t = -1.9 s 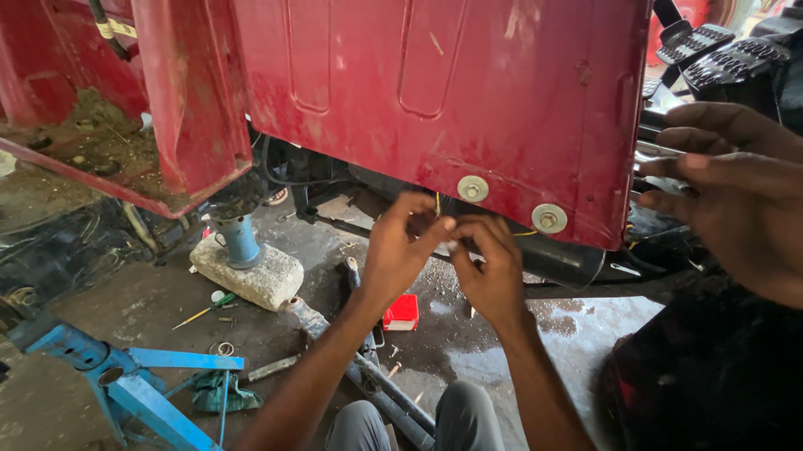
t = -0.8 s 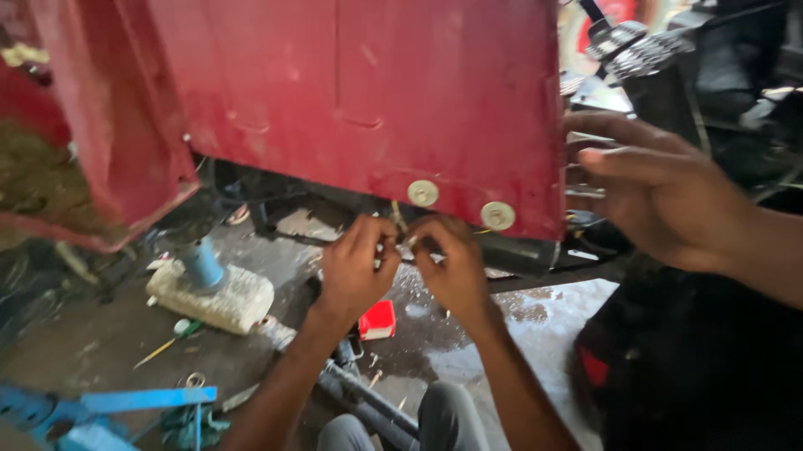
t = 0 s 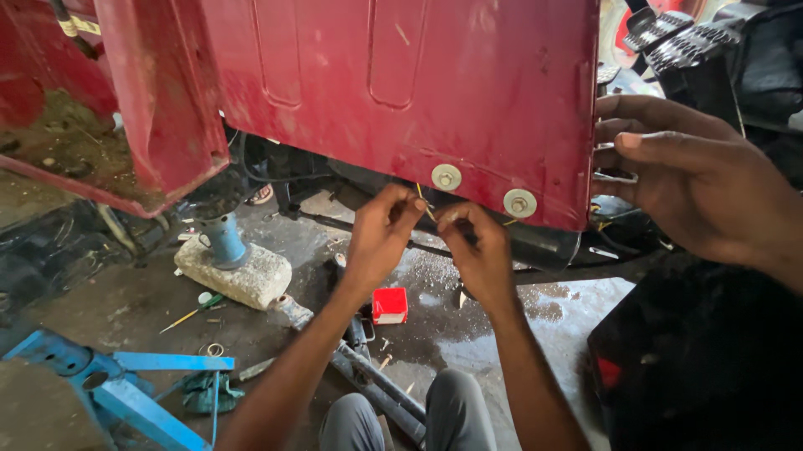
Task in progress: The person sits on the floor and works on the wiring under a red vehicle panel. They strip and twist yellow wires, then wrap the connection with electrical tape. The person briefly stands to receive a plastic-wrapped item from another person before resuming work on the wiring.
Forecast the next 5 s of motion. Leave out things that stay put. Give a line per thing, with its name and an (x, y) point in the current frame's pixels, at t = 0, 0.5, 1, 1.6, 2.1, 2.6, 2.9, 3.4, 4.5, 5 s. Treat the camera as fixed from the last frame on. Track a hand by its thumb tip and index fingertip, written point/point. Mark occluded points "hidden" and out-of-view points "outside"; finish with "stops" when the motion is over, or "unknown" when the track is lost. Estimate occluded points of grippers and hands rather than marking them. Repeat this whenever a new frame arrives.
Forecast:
left hand: (420, 202)/(416, 208) (424, 207)/(422, 193) (402, 210)/(398, 204) (410, 207)/(415, 201) (414, 204)/(412, 203) (423, 202)/(419, 199) (404, 201)/(413, 194) (419, 206)/(419, 204) (414, 220)/(412, 216) (417, 213)/(413, 208)

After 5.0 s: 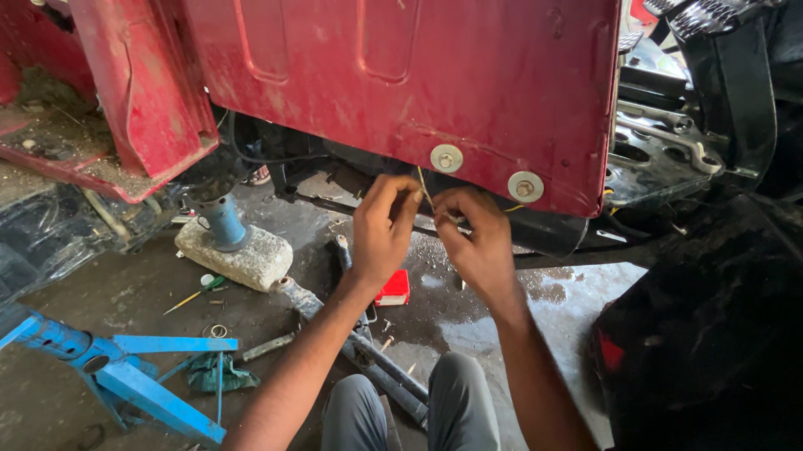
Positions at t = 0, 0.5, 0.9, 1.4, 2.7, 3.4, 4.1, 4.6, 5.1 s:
thin yellow wire: (432, 205) (420, 209) (427, 203) (430, 204) (428, 210) (427, 207) (407, 212) stops
left hand: (417, 194)/(413, 188) (397, 204)/(399, 197) (422, 210)/(414, 187) (420, 203)/(415, 191) (409, 211)/(417, 195) (418, 200)/(416, 194) (401, 227)/(395, 226) (404, 216)/(405, 213) (406, 226)/(402, 224)
right hand: (444, 216)/(442, 210) (438, 219)/(434, 215) (441, 221)/(439, 216) (445, 220)/(443, 215) (436, 240)/(437, 233) (442, 219)/(439, 216) stops

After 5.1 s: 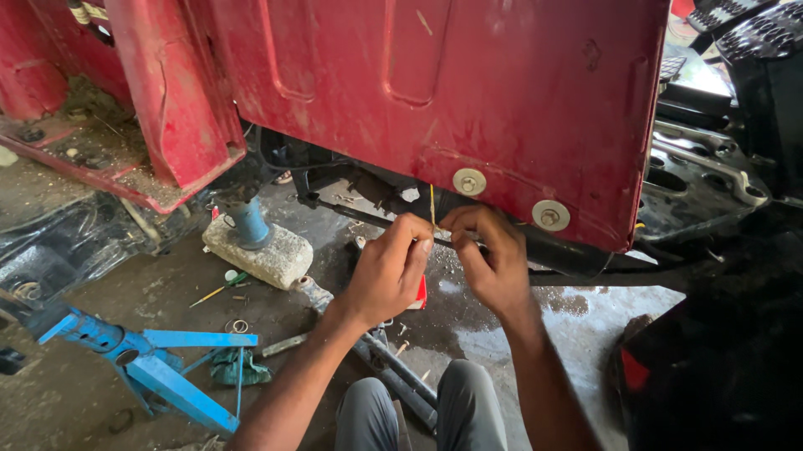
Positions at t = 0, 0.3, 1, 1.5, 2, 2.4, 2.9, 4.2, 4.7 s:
thin yellow wire: (434, 225) (437, 226) (430, 233) (431, 239) (436, 244) (436, 244) (449, 224) (447, 244) (437, 230)
thin whitish strip of tape: hidden hidden (431, 233) (420, 236) (419, 233) (414, 232) (427, 257) (440, 240) (427, 236)
left hand: (428, 241)/(424, 239) (428, 254)/(434, 245) (432, 245)/(426, 241) (421, 263)/(424, 248) (411, 271)/(425, 256) (412, 283)/(416, 253) (429, 328)/(441, 327) (434, 207)/(428, 210) (417, 245)/(410, 244)
right hand: (459, 234)/(459, 233) (461, 238)/(461, 234) (453, 248)/(450, 242) (455, 247)/(444, 226) (458, 248)/(450, 204) (450, 250)/(440, 224) (473, 223)/(462, 208) (455, 256)/(456, 245) (454, 236)/(454, 210)

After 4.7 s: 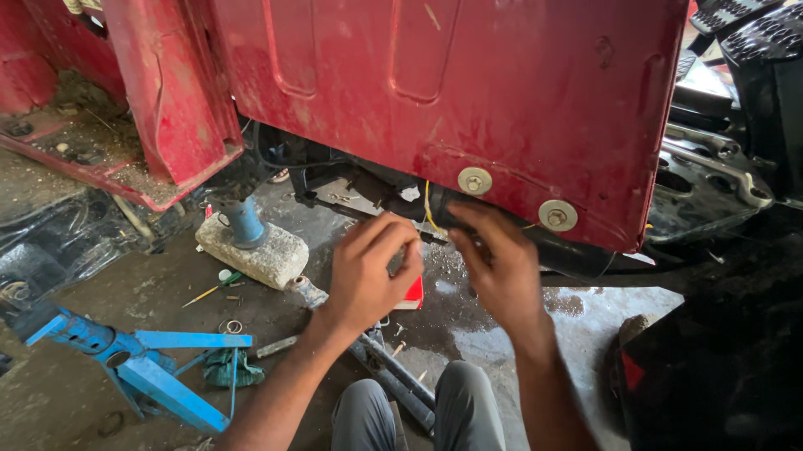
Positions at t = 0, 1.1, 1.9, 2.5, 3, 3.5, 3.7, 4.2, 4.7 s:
thin yellow wire: (438, 229) (469, 229) (470, 233) (454, 227) (465, 237) (472, 227) (475, 221) (469, 241) (460, 253)
thin whitish strip of tape: (428, 236) (485, 291) (471, 238) hidden hidden hidden hidden (462, 244) hidden
left hand: (419, 244)/(412, 244) (457, 210)/(462, 217) (443, 215)/(449, 226) (433, 228)/(440, 223) (436, 215)/(439, 202) (441, 209)/(438, 198) (464, 220)/(467, 207) (453, 246)/(448, 209) (446, 244)/(456, 236)
right hand: (455, 235)/(456, 209) (474, 261)/(470, 252) (467, 340)/(467, 323) (470, 234)/(463, 231) (464, 249)/(459, 243) (361, 229)/(359, 235) (470, 233)/(466, 242) (477, 253)/(478, 246) (465, 264)/(468, 260)

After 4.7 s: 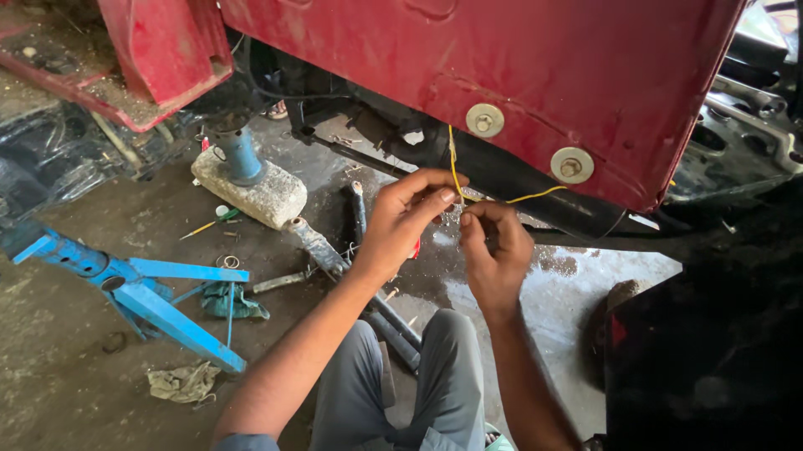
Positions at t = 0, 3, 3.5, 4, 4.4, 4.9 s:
thin yellow wire: (464, 204) (488, 178) (488, 178) (488, 178) (481, 183) (480, 186)
left hand: (450, 193)/(461, 185) (331, 417)/(317, 399) (369, 373)/(364, 342) (434, 165)/(441, 153) (454, 136)/(464, 141) (452, 143)/(457, 147)
right hand: (468, 216)/(471, 213) (571, 241)/(576, 244) (496, 192)/(501, 182) (510, 145)/(513, 128) (511, 154)/(512, 137) (501, 158)/(491, 155)

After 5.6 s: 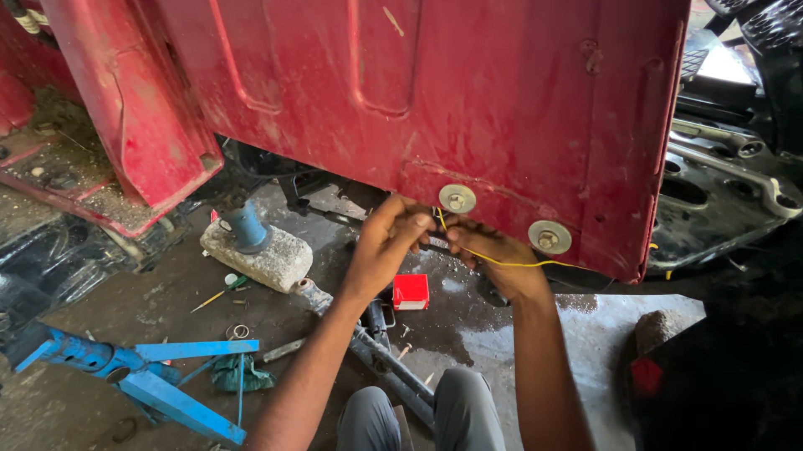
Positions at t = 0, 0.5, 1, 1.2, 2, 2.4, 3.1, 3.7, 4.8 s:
thin yellow wire: (467, 251) (466, 253) (477, 244) (461, 248) (463, 256) (470, 249) (465, 249) (465, 252) (442, 230)
left hand: (423, 217)/(426, 217) (414, 218)/(418, 223) (422, 238)/(423, 232) (425, 240)/(426, 233) (407, 215)/(407, 204) (398, 232)/(396, 223) (421, 207)/(422, 202) (410, 212)/(411, 209) outside
right hand: (456, 231)/(446, 231) (454, 232)/(447, 224) (459, 222)/(459, 215) (449, 215)/(440, 222) (433, 231)/(425, 223) (439, 224)/(424, 219) (439, 222)/(433, 219) (441, 221)/(433, 218) (397, 289)/(385, 287)

